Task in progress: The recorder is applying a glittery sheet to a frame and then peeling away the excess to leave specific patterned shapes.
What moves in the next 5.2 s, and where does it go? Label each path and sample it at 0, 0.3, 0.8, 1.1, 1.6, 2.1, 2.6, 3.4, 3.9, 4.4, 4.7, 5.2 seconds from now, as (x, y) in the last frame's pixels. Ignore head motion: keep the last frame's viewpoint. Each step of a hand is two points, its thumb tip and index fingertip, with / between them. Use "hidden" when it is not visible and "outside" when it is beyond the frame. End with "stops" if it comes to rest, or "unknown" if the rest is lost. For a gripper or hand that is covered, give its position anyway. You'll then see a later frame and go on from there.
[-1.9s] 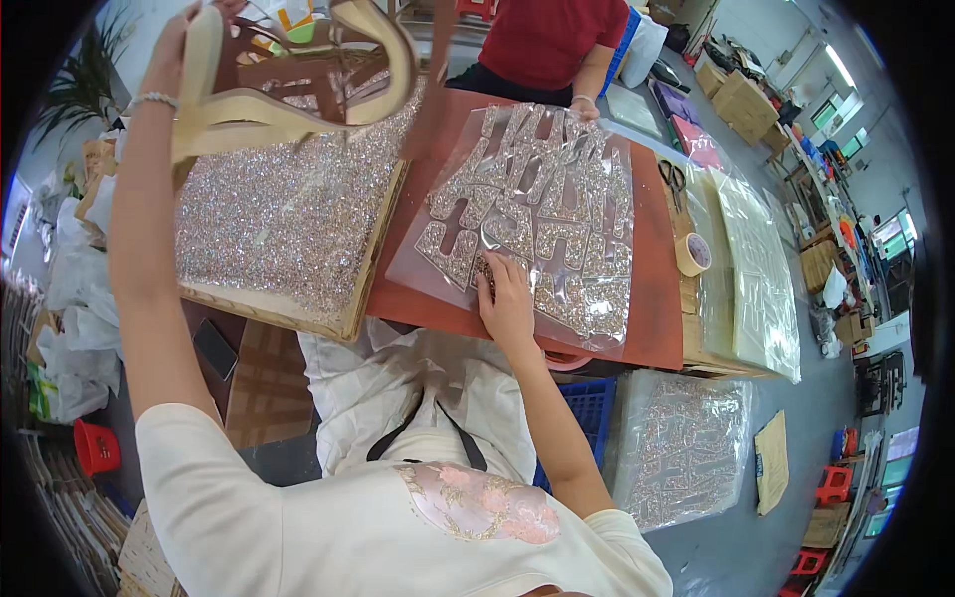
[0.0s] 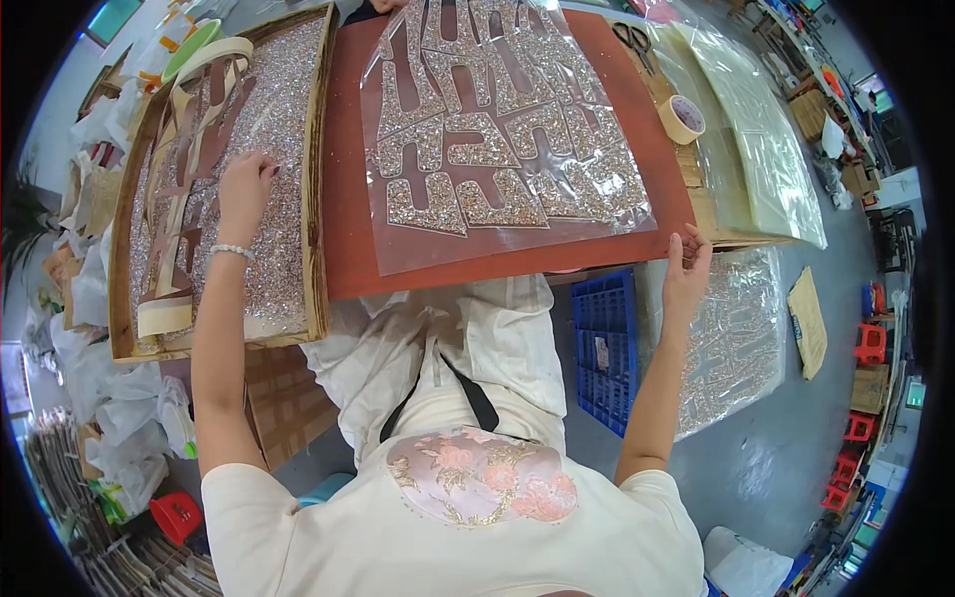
left hand: (271, 165)/(267, 164) (350, 165)/(348, 160) (562, 212)/(560, 207) (564, 219)/(567, 212) (550, 220)/(560, 211) (540, 221)/(546, 212) (533, 222)/(536, 211) (279, 266)/(266, 260) (331, 211)/(324, 208) (535, 223)/(531, 215) (534, 219)/(535, 212) (518, 221)/(526, 210)
right hand: (676, 236)/(684, 228) (628, 234)/(635, 219) (616, 237)/(618, 226) (602, 232)/(603, 223) (578, 229)/(581, 222) (566, 225)/(568, 218) (555, 220)/(559, 215) (534, 222)/(545, 217) (601, 245)/(600, 238) (591, 234)/(591, 228) (583, 227)/(584, 220) (555, 222)/(556, 215)

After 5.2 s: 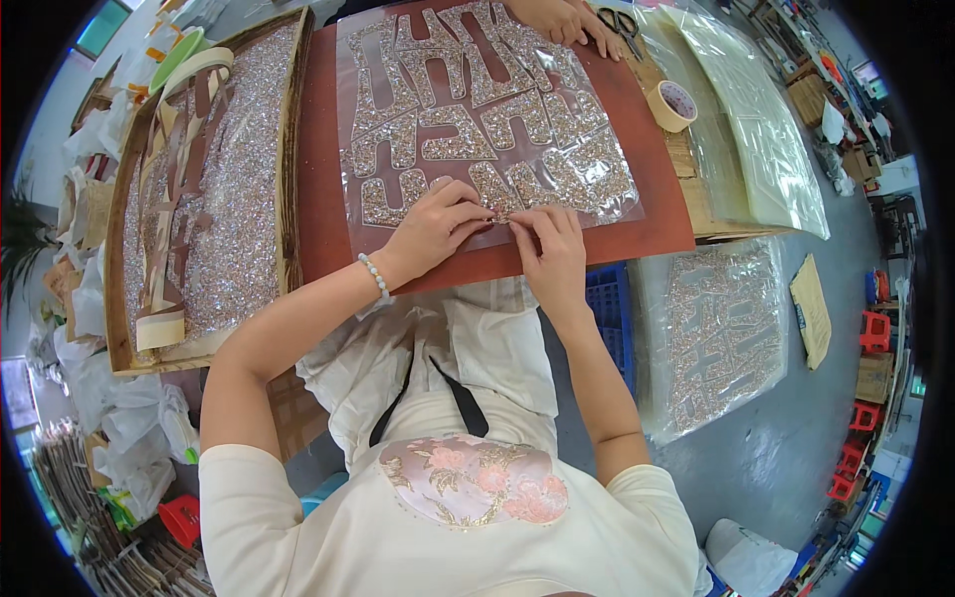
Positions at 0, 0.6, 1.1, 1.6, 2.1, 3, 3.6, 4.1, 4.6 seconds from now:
left hand: (480, 225)/(489, 214) (450, 237)/(465, 217) (236, 278)/(223, 268) (237, 260)/(233, 256) (461, 225)/(458, 218) (439, 222)/(437, 210) (224, 287)/(216, 285) (294, 229)/(288, 226) (421, 211)/(415, 208)
right hand: (521, 226)/(521, 218) (489, 235)/(496, 230) (463, 225)/(485, 214) (508, 233)/(507, 225) (544, 242)/(544, 235) (474, 213)/(481, 209) (433, 228)/(450, 219) (477, 219)/(479, 210) (506, 223)/(509, 214)

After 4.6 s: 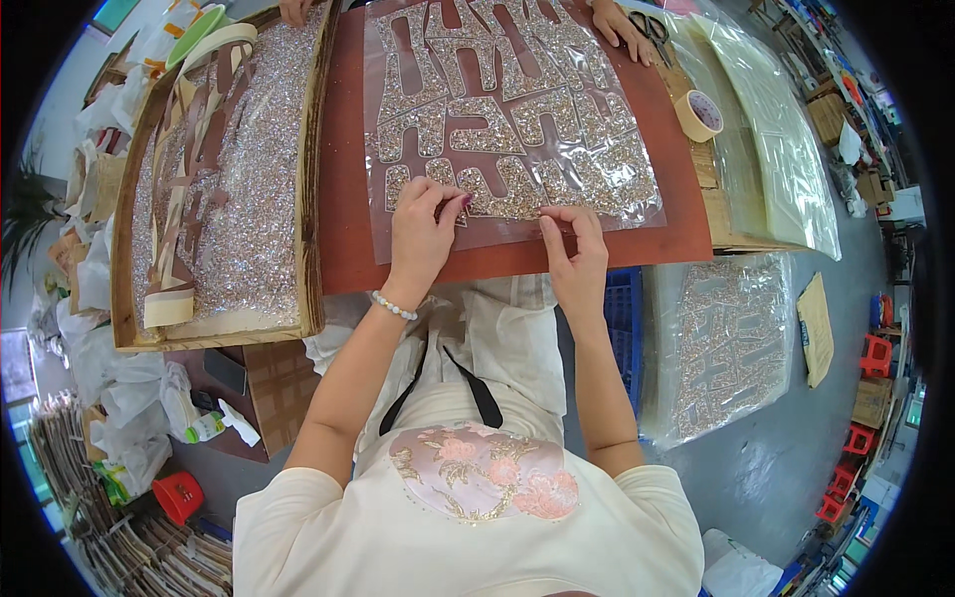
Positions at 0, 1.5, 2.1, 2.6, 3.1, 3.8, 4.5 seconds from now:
left hand: (461, 202)/(456, 199) (294, 251)/(288, 246) (385, 209)/(380, 199) (461, 223)/(457, 217) (480, 220)/(479, 213) (285, 218)/(265, 213) (285, 229)/(281, 228)
right hand: (549, 221)/(552, 213) (527, 225)/(552, 208) (594, 226)/(595, 221) (539, 234)/(542, 229) (534, 235)/(537, 231) (462, 214)/(488, 202) (501, 222)/(505, 220)

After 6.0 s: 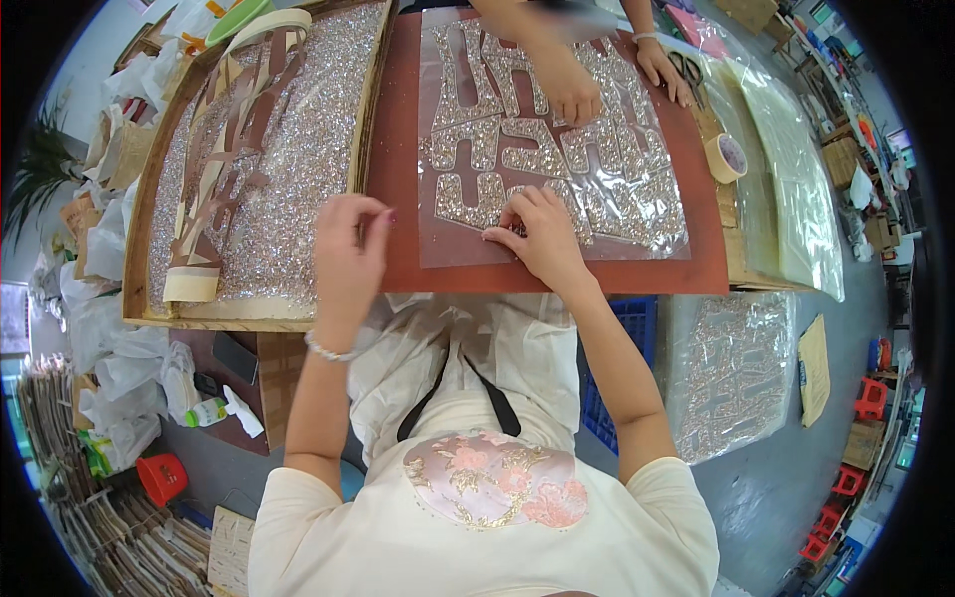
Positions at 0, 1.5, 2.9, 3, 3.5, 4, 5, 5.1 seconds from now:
left hand: (383, 217)/(374, 212) (438, 253)/(433, 248) (434, 271)/(434, 256) (413, 268)/(414, 251) (252, 303)/(231, 292) (262, 285)/(254, 285) (415, 247)/(417, 240) (414, 245)/(416, 238)
right hand: (489, 234)/(512, 225) (516, 266)/(520, 258) (461, 253)/(475, 242) (444, 255)/(466, 241) (434, 269)/(458, 255) (467, 290)/(475, 273) (467, 255)/(470, 239) (466, 252)/(468, 238)

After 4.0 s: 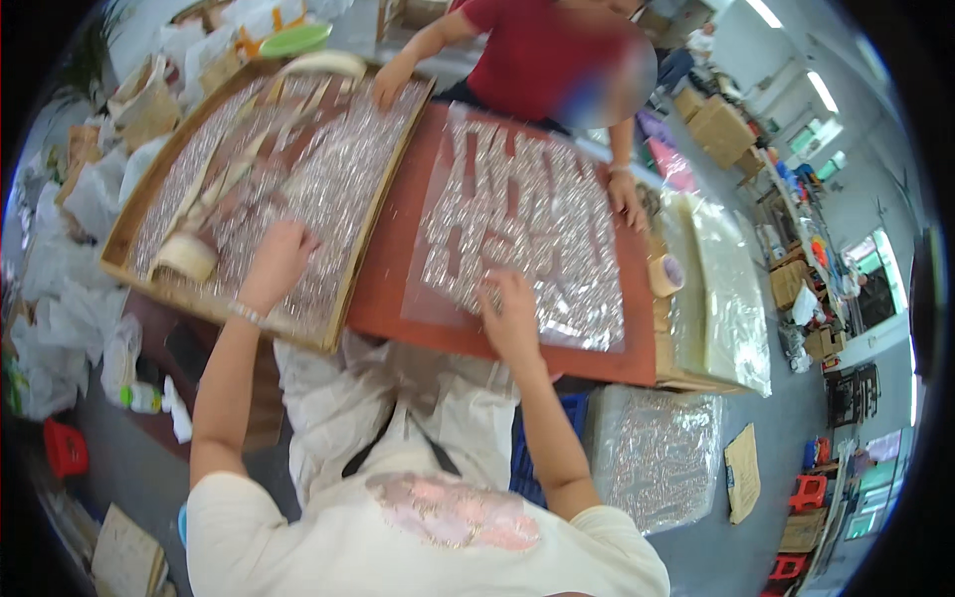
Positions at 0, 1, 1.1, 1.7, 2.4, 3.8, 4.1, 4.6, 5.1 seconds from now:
left hand: (314, 240)/(307, 238) (445, 253)/(448, 248) (445, 250)/(447, 246) (412, 234)/(406, 207) (315, 249)/(311, 244) (429, 245)/(422, 241) (463, 280)/(460, 276) (453, 264)/(450, 261) (432, 250)/(437, 241)
right hand: (480, 288)/(489, 277) (483, 266)/(488, 256) (483, 264)/(487, 254) (463, 259)/(479, 253) (670, 238)/(691, 219) (515, 276)/(522, 256) (505, 290)/(514, 263) (496, 275)/(499, 257) (469, 260)/(469, 250)

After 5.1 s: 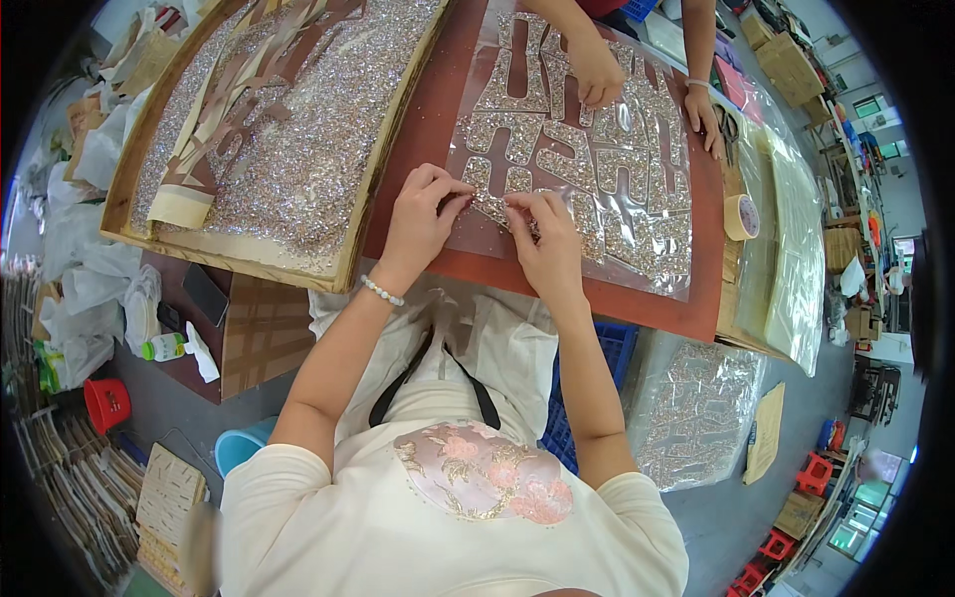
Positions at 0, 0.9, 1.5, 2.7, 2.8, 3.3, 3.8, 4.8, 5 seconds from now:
left hand: (462, 198)/(469, 186) (424, 180)/(425, 173) (333, 177)/(321, 161) (305, 181)/(301, 179) (305, 180)/(301, 177) (308, 157)/(303, 154) (308, 180)/(298, 182) (305, 183)/(301, 182) (341, 164)/(336, 164)
right hand: (513, 215)/(514, 201) (453, 191)/(471, 186) (475, 172)/(487, 168) (454, 180)/(474, 168) (454, 177)/(474, 168) (479, 159)/(500, 150) (508, 198)/(529, 189) (498, 201)/(524, 196) (524, 188)/(541, 186)

